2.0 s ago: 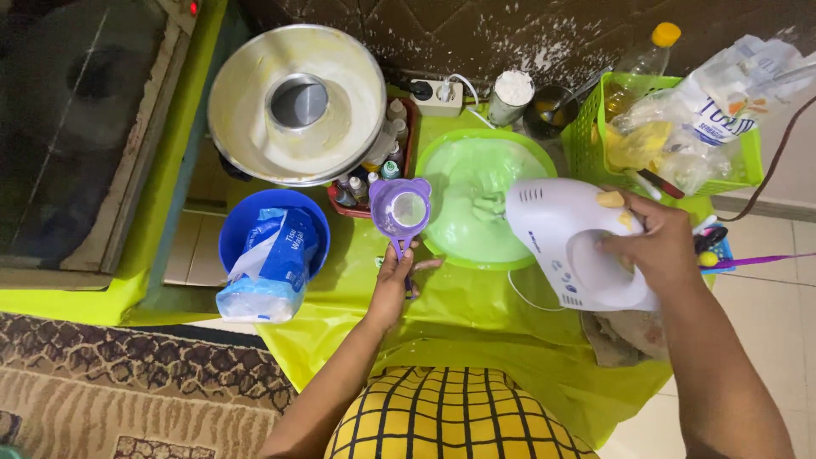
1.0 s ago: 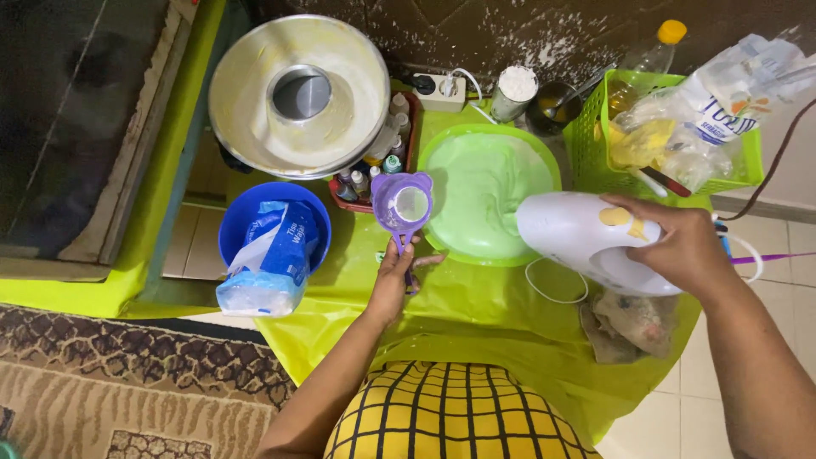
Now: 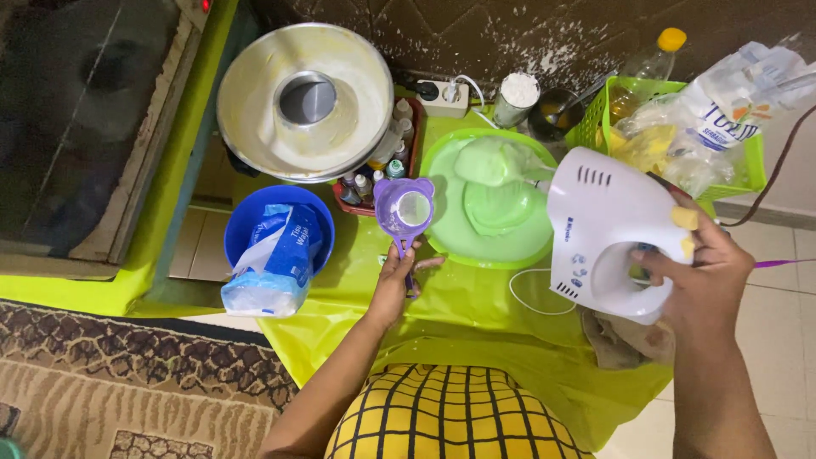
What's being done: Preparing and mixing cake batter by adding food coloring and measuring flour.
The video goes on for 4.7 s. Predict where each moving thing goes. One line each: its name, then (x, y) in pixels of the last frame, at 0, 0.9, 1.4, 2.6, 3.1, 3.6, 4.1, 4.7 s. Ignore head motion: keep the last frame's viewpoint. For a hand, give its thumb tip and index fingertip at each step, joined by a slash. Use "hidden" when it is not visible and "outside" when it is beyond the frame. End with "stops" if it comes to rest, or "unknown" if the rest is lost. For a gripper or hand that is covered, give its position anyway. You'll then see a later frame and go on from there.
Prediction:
white electric hand mixer: (612, 232) (560, 239) (574, 223) (570, 228) (604, 223) (609, 239) (598, 239) (607, 242)
right hand: (638, 253)/(674, 193) (591, 258)/(574, 197) (597, 237)/(624, 178) (589, 242)/(591, 176) (630, 242)/(664, 191) (630, 275)/(665, 228) (615, 273)/(646, 228) (624, 271)/(647, 237)

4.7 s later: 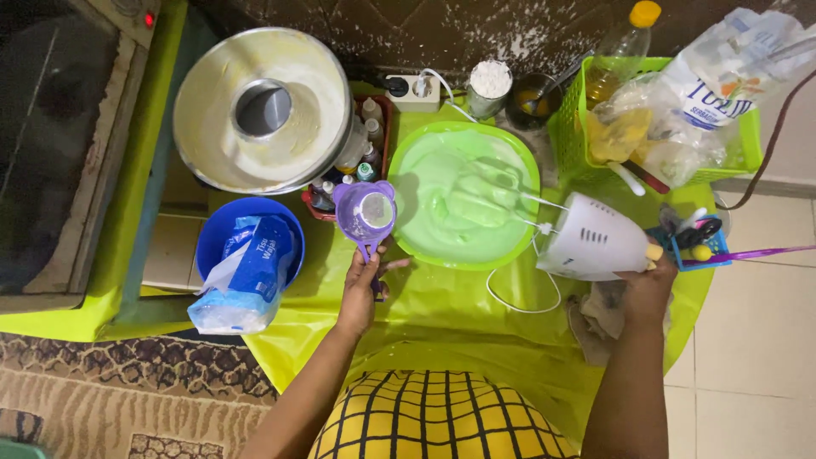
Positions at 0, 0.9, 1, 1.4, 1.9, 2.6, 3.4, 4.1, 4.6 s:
small purple sieve: (366, 214) (363, 203) (367, 198) (377, 190) (382, 194) (393, 189) (462, 200) (457, 209) (457, 208)
clear glass of flour: (488, 88) (488, 88) (488, 88) (488, 97) (496, 98) (531, 73) (510, 187) (497, 188) (493, 185)
left hand: (374, 255)/(381, 244) (373, 249)/(380, 240) (374, 246)/(382, 239) (378, 235)/(384, 234) (377, 236)/(385, 239) (383, 238)/(391, 229) (447, 242)/(449, 233) stops
right hand: (612, 270)/(635, 234) (654, 254)/(659, 203) (672, 226)/(683, 196) (488, 111)/(521, 75) (482, 109)/(518, 86) (516, 93)/(559, 56) (511, 208)/(498, 153) (499, 192)/(463, 168) (502, 202)/(464, 169)

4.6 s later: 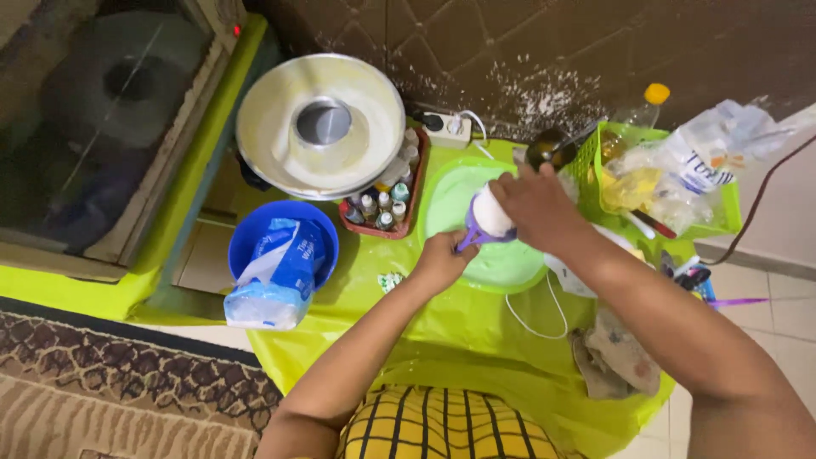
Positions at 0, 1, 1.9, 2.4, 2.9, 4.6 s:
small purple sieve: (487, 218) (480, 186) (471, 179) (483, 187) (495, 204) (504, 202)
clear glass of flour: (523, 200) (560, 111) (525, 129) stops
left hand: (474, 244)/(474, 245) (461, 226)/(463, 214) (452, 217)/(456, 208) (467, 232)/(466, 223) (493, 260)/(483, 261) (429, 201)/(449, 182)
right hand: (528, 218)/(497, 183) (539, 126)/(582, 86) (517, 148)/(537, 118) (541, 204)/(541, 218) (492, 234)/(489, 233) (524, 227)/(514, 231)

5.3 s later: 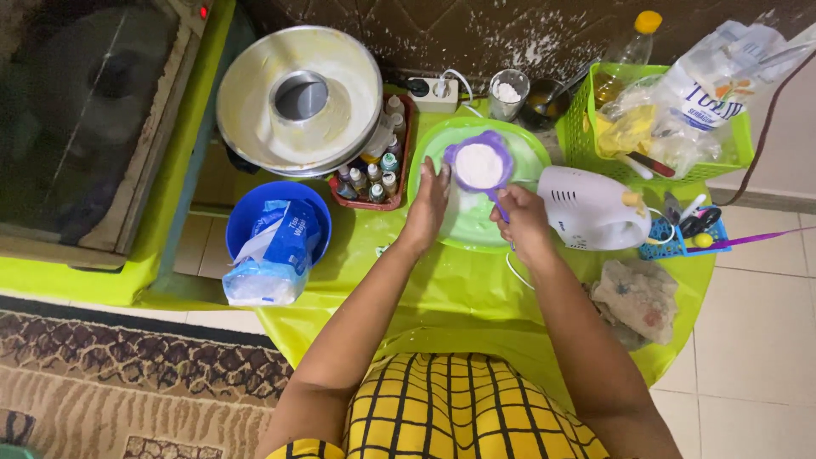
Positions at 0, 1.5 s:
left hand: (413, 169)/(431, 155) (431, 178)/(430, 160)
right hand: (507, 190)/(496, 195) (509, 205)/(501, 212)

